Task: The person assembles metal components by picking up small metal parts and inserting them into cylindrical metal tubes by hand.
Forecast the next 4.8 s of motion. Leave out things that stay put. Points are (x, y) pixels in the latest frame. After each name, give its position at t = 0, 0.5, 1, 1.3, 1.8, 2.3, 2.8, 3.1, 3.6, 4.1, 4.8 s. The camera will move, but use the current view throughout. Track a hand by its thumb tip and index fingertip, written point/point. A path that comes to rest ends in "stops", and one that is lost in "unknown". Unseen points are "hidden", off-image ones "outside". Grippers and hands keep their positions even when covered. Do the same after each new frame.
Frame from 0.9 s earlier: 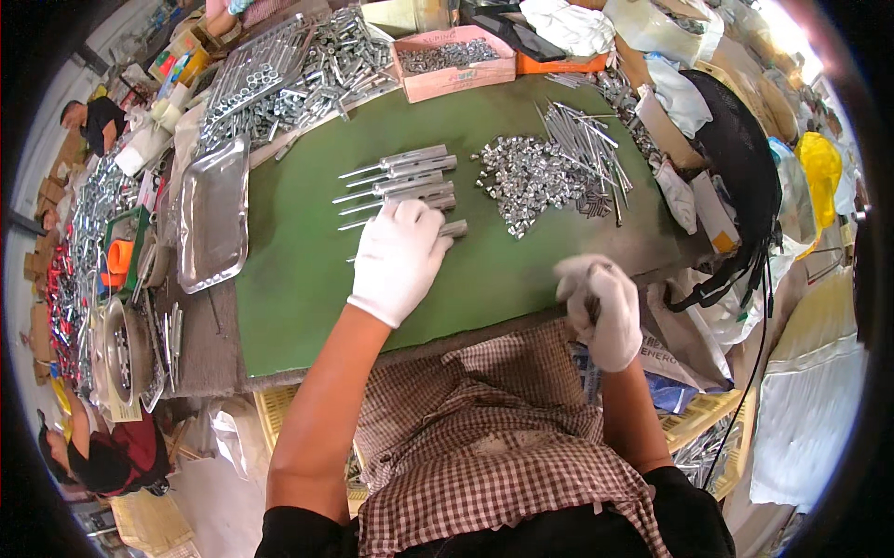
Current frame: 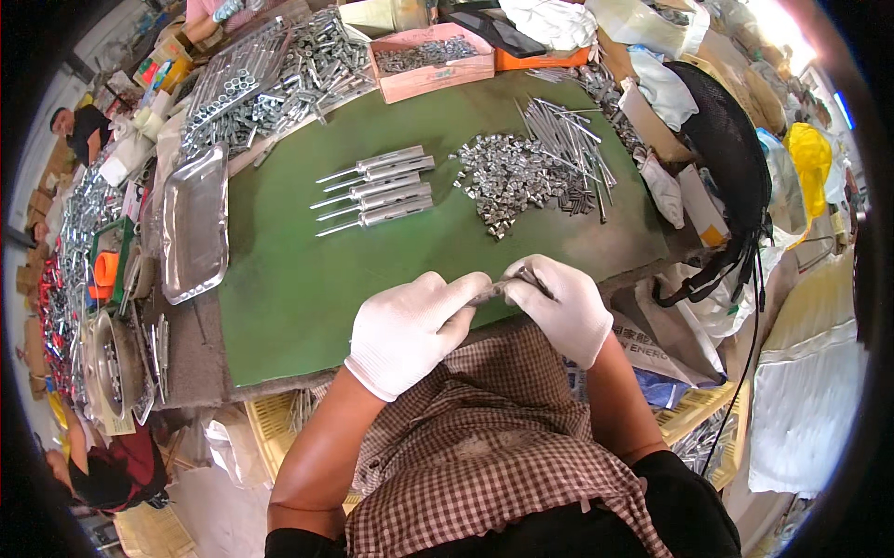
slim metal hand tool: (535, 282) (532, 235) (538, 234) (532, 252) (521, 283) (527, 281) (540, 249) (555, 240) (534, 272) (561, 227) (556, 232)
small metal insert: hidden hidden (511, 233) (494, 237) (499, 281) hidden hidden hidden hidden hidden hidden
left hand: (458, 309)/(478, 288) (473, 303)/(481, 284) (476, 305)/(480, 288) (477, 305)/(481, 290) (477, 306)/(477, 287) (478, 310)/(488, 278) (474, 306)/(489, 278) (475, 304)/(487, 280) (470, 307)/(469, 298) (490, 287)/(477, 285) (484, 290)/(468, 284)
right hand: (510, 286)/(512, 279) (521, 241)/(519, 221) (512, 234)/(529, 237) (503, 249)/(514, 241) (509, 285)/(510, 277) (505, 291)/(518, 283) (504, 268)/(505, 254) (574, 204)/(549, 258) (537, 234)/(515, 284) (581, 196)/(551, 239) (575, 199)/(544, 246)

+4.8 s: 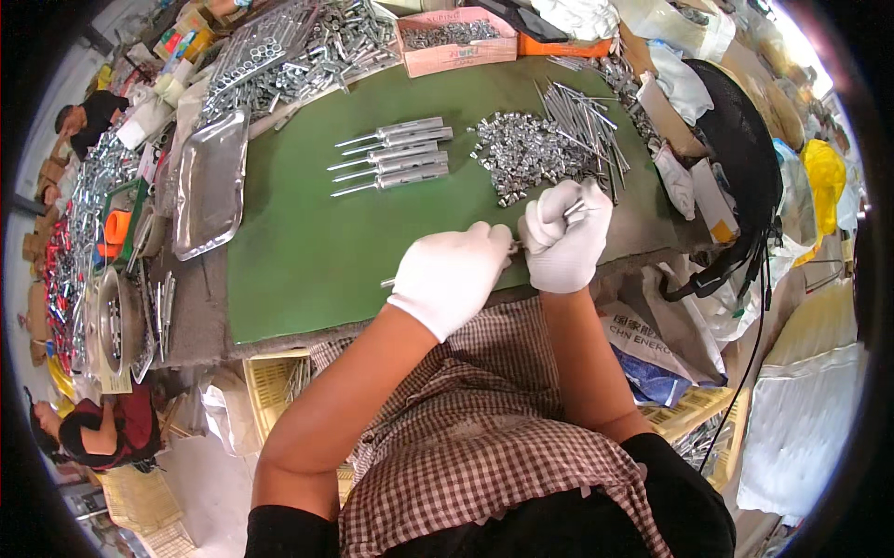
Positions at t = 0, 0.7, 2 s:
metal tube with protruding rod: (400, 179) (411, 182) (468, 263)
slim metal hand tool: (574, 209) (554, 255) (558, 251)
left hand: (499, 261)/(483, 253) (425, 195)/(422, 174) (481, 272)/(502, 253)
right hand: (594, 180)/(561, 221) (555, 220)/(528, 210) (535, 254)/(539, 242)

